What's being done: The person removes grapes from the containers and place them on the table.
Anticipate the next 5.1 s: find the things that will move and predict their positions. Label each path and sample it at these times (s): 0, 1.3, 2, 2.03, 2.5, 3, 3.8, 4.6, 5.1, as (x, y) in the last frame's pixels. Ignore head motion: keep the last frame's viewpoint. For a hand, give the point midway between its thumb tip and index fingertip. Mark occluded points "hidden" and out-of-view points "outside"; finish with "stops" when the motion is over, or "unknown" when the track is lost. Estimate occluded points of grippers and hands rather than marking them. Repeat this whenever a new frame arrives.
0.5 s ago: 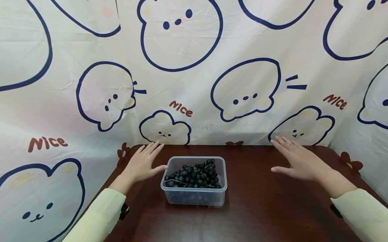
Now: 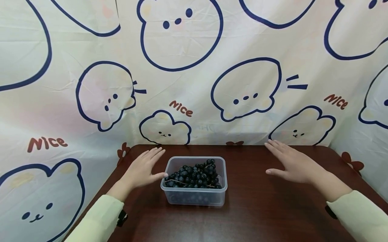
bunch of dark grapes: (192, 176) (192, 176) (192, 176) (192, 176) (192, 176) (192, 176) (186, 177) stops
left hand: (162, 162) (169, 173) stops
right hand: (262, 157) (223, 172) (204, 174) (203, 174) (196, 176) (191, 178) (186, 177) stops

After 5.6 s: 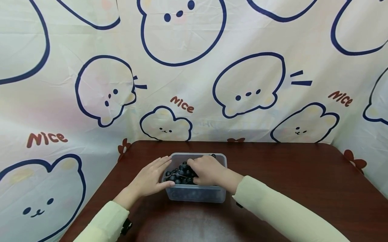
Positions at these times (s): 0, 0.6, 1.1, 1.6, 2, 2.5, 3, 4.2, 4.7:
bunch of dark grapes: (185, 174) (186, 171) (186, 172) (187, 172) (188, 172) (192, 170) (197, 168) (210, 144) (228, 133)
right hand: (188, 173) (189, 168) (190, 168) (188, 165) (189, 164) (191, 159) (196, 154) (211, 138) (229, 126)

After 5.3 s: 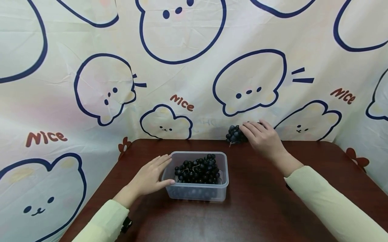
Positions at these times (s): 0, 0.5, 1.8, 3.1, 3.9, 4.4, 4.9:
bunch of dark grapes: (238, 134) (240, 141) (238, 144) (244, 150) (246, 151) (248, 152) (249, 152)
right hand: (239, 128) (240, 134) (238, 139) (247, 147) (249, 150) stops

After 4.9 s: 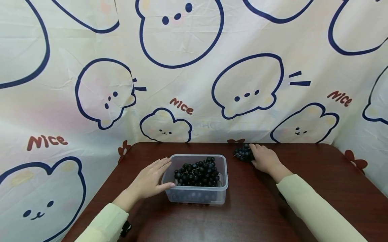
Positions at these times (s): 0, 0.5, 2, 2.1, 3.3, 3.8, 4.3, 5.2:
bunch of dark grapes: (201, 170) (201, 170) (201, 170) (201, 170) (189, 172) stops
right hand: (247, 153) (242, 147) (188, 168) (187, 170) (186, 173) (189, 172) (189, 172) (186, 166)

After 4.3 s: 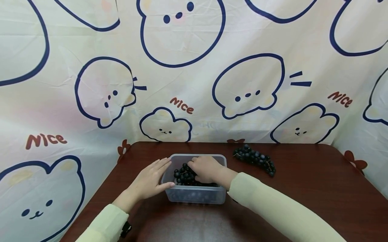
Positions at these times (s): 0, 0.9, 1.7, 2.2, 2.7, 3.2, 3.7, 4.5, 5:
bunch of dark grapes: (189, 172) (190, 170) (194, 166) (199, 159) (208, 150) (221, 142) (235, 139) (256, 139) (278, 141)
right hand: (189, 172) (186, 166) (190, 162) (197, 154) (205, 147) (219, 141) (236, 139) (258, 138) (277, 141)

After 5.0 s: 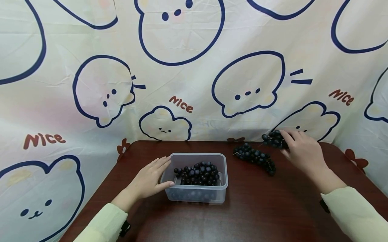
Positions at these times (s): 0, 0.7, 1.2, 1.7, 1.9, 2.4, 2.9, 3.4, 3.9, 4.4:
bunch of dark grapes: (278, 140) (295, 144) (296, 145) (293, 147) (291, 148) (291, 152) (293, 156) stops
right hand: (277, 140) (296, 146) (297, 147) (293, 149) (292, 149) (293, 154) (296, 161) stops

